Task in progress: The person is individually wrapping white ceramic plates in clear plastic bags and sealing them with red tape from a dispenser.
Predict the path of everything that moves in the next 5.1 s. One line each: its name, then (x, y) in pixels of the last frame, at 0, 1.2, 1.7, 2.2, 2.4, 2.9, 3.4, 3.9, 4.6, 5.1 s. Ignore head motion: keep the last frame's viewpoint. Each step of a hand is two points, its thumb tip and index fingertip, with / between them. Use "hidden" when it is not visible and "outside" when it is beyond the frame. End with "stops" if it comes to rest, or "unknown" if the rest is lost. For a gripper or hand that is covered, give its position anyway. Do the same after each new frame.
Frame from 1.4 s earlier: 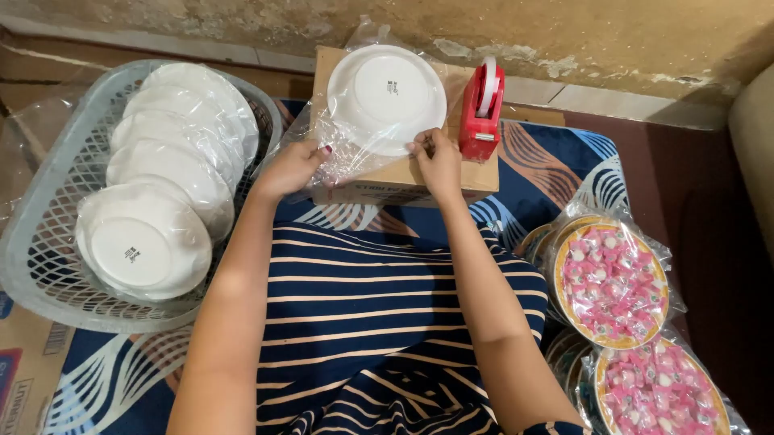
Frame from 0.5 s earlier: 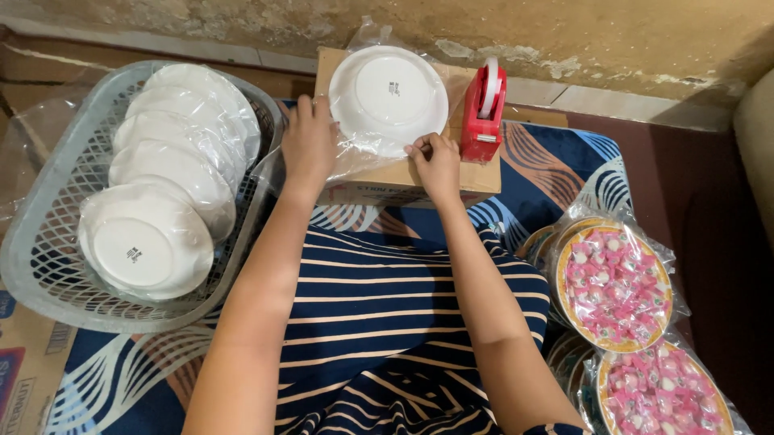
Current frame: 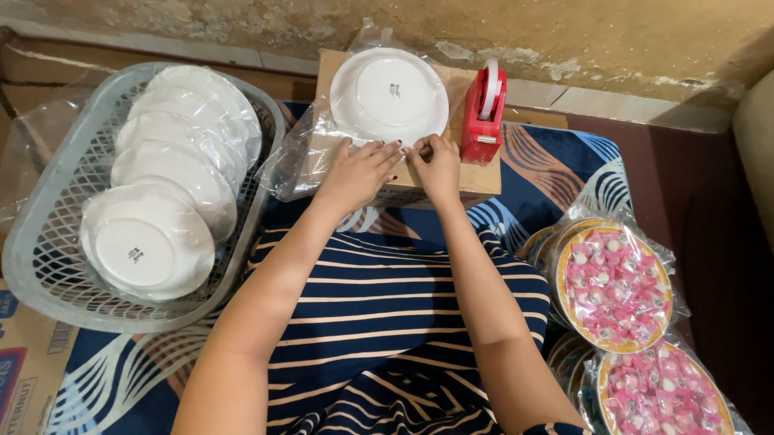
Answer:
white plate in clear plastic bag: (388, 101) (389, 102) (389, 103) (388, 105) (383, 110) (372, 117) (382, 112) stops
left hand: (393, 173)/(400, 155) (368, 174)/(360, 150) (373, 160)/(374, 158) (375, 154)/(377, 153) (375, 156)/(378, 158) (364, 156)/(366, 161) (360, 146)/(365, 148) (355, 142)/(367, 140) (371, 161)/(376, 158) (369, 151)/(371, 148)
right hand: (404, 153)/(418, 151) (396, 162)/(395, 158) (398, 160)/(399, 160) (406, 157)/(410, 157) (404, 159)/(412, 158) (399, 167)/(413, 160) (400, 167)/(408, 167) (397, 167)/(403, 162) (399, 168)/(402, 165) (398, 171)/(406, 159)

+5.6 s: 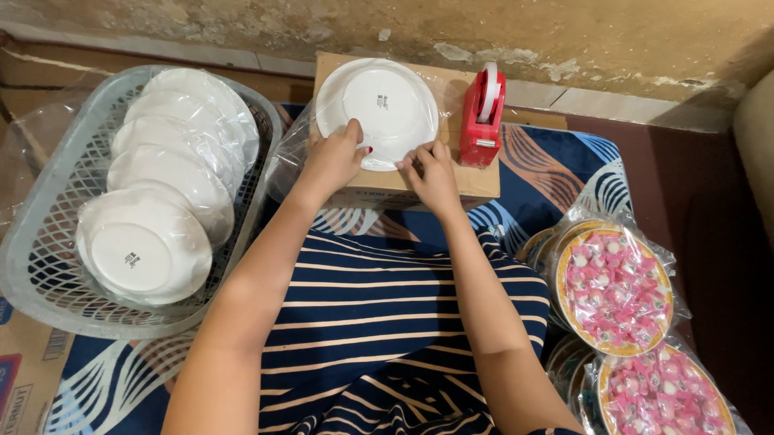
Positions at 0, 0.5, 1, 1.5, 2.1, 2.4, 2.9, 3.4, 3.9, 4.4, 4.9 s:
left hand: (368, 151)/(359, 142) (364, 149)/(357, 126) (386, 160)/(374, 143) (376, 153)/(358, 143) (381, 149)/(361, 146) stops
right hand: (398, 164)/(410, 165) (398, 160)/(411, 165) (401, 160)/(412, 165) (399, 160)/(412, 166) (438, 166)/(438, 166) (466, 175)/(464, 172) (495, 128)/(484, 138) (489, 131)/(487, 133) (486, 149)/(485, 153) (483, 159)/(484, 162) (486, 164)/(484, 163)

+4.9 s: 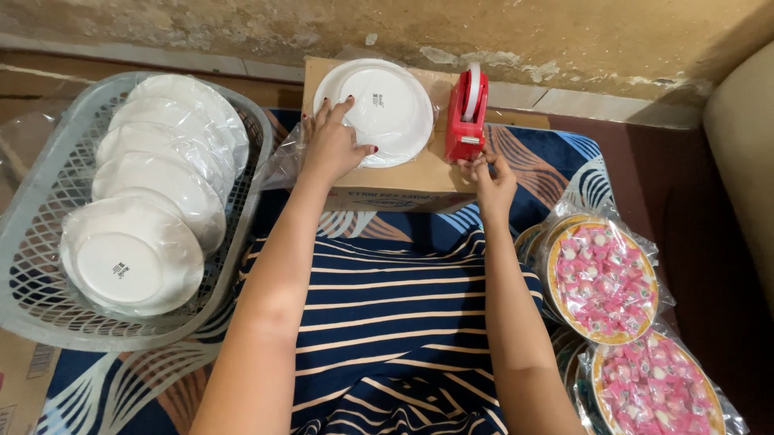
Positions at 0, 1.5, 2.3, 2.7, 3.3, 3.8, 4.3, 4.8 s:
left hand: (375, 150)/(358, 144) (375, 149)/(357, 145) (375, 150)/(358, 146) (375, 149)/(358, 146) (388, 151)/(367, 144) (358, 158)/(360, 125) (321, 170)/(347, 148) (337, 172)/(352, 169)
right hand: (478, 160)/(476, 160) (415, 168)/(402, 150) (388, 156)/(414, 142) (394, 146)/(411, 140) (420, 151)/(415, 139) (407, 167)/(403, 150) (394, 174)/(391, 150) (376, 189)/(379, 156)

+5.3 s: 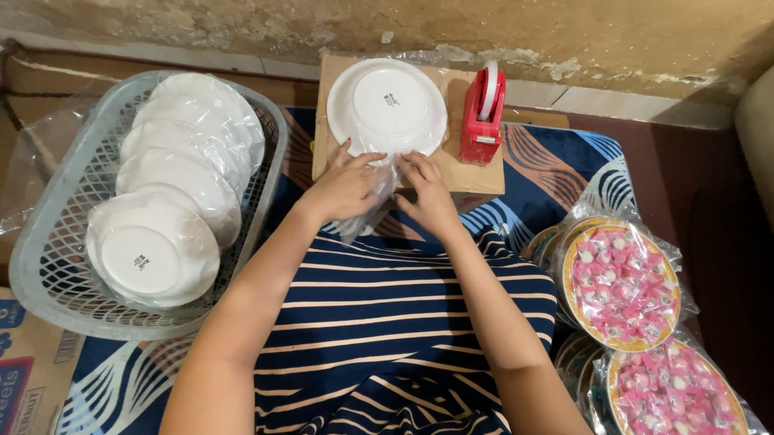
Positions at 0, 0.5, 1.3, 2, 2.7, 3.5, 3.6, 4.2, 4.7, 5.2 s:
left hand: (375, 196)/(390, 178) (385, 185)/(393, 184) (352, 163)/(358, 167) (384, 155)/(390, 154) (416, 189)/(406, 146) (407, 166)/(402, 154) (419, 192)/(401, 153) (411, 166)/(401, 147) (409, 166)/(401, 152) (418, 167)/(409, 151)
right hand: (396, 199)/(395, 160) (410, 196)/(405, 155) (401, 195)/(401, 157) (395, 194)/(405, 168) (411, 194)/(413, 171) (416, 147)/(421, 142) (420, 145)/(423, 139) (426, 150)/(432, 135) (419, 145)/(412, 132) (422, 131)/(415, 134)

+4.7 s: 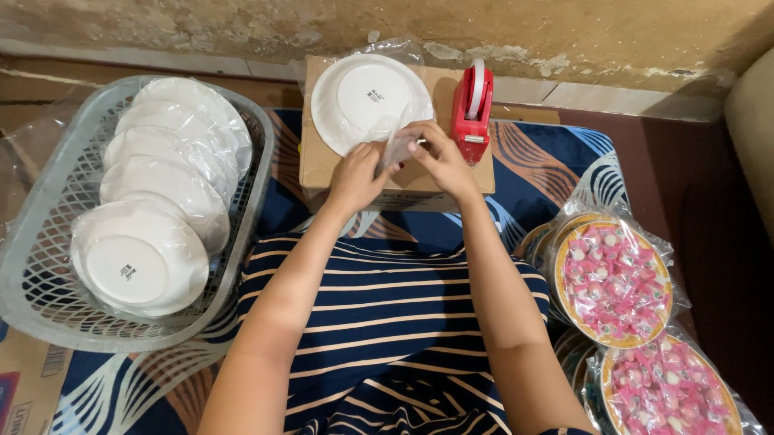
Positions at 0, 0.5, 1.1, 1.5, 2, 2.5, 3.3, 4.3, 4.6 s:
white plate in clear plastic bag: (371, 108) (371, 107) (371, 108) (377, 121) (376, 123) (378, 124) (377, 123) (362, 123) (354, 127)
left hand: (396, 167)/(388, 153) (405, 168)/(396, 152) (400, 161)/(401, 161) (391, 161)/(389, 177) (402, 168)/(394, 144) (367, 170)/(367, 172) (358, 173)/(352, 168) (366, 147)/(371, 146) (362, 142)/(375, 128)
right hand: (405, 146)/(397, 132) (408, 132)/(401, 135) (433, 170)/(460, 120) (391, 182)/(413, 136) (394, 169)/(403, 163) (406, 161)/(412, 160) (403, 151)/(407, 156) (401, 128)/(406, 132) (401, 124)/(409, 124)

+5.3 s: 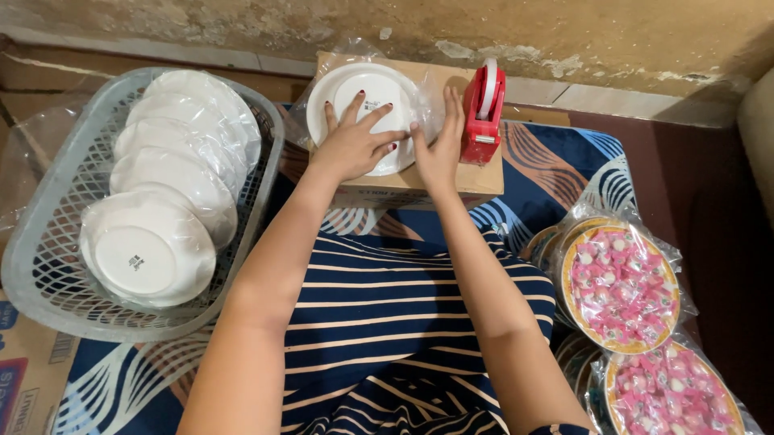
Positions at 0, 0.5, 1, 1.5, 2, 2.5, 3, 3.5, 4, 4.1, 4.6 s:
right hand: (415, 126)/(447, 87) (387, 182)/(392, 160) (381, 193)/(386, 176) (478, 152)/(472, 146) (489, 130)/(490, 133) (498, 129)/(496, 130) (487, 155)/(481, 156) stops

